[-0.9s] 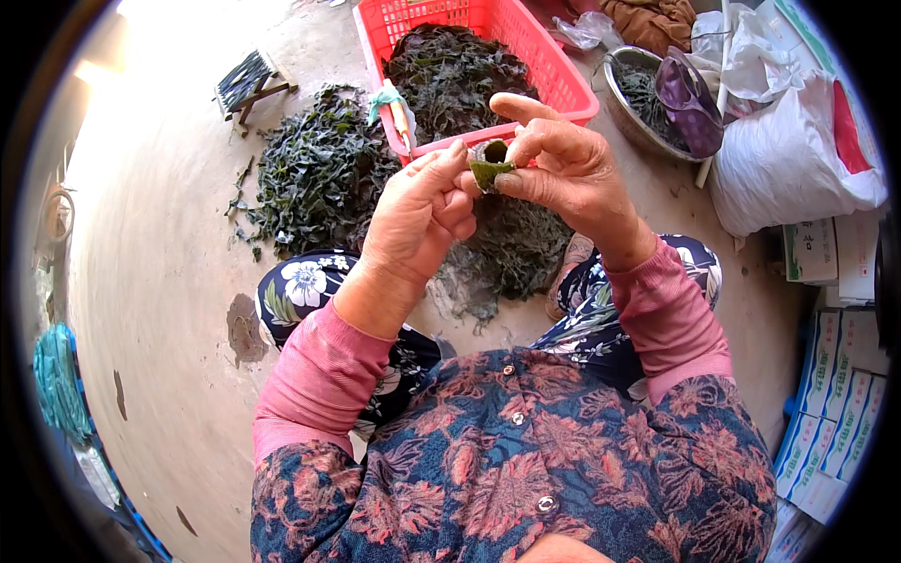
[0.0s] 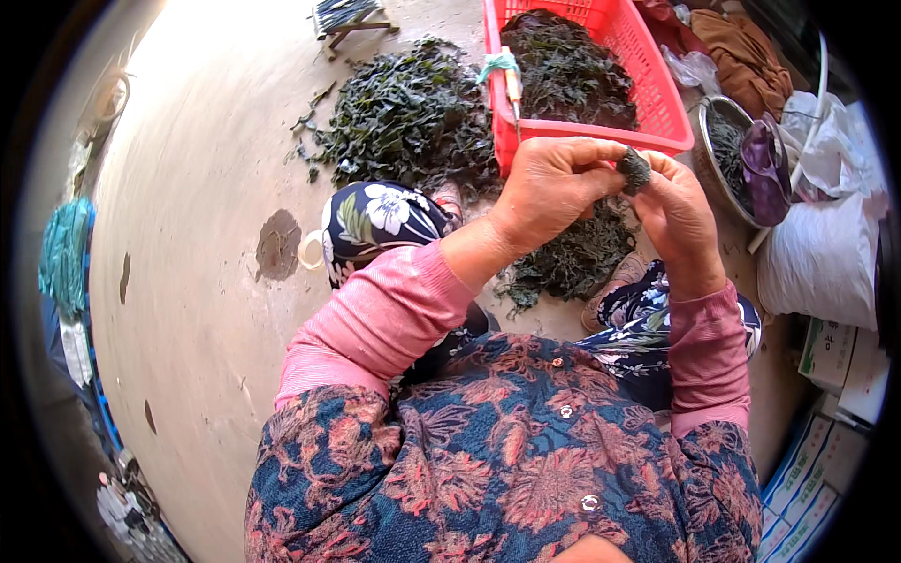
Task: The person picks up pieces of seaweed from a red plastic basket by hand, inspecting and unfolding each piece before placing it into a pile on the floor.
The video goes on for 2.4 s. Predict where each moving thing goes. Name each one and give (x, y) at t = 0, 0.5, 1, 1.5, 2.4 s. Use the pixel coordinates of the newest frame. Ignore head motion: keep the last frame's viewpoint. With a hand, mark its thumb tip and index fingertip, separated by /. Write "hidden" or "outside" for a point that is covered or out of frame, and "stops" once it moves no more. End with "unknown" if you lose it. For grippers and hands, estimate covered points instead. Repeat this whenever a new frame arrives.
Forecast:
small dark green seaweed strip: (633, 170) (633, 180) (627, 182) (638, 148) (618, 125)
left hand: (625, 177)/(631, 154) (625, 185)/(627, 169) (611, 179)/(614, 169) (625, 154)/(626, 141) (606, 123)/(602, 129)
right hand: (641, 167)/(627, 163) (638, 170)/(619, 161) (634, 171)/(620, 166) (643, 142)/(640, 155) (626, 143)/(623, 130)

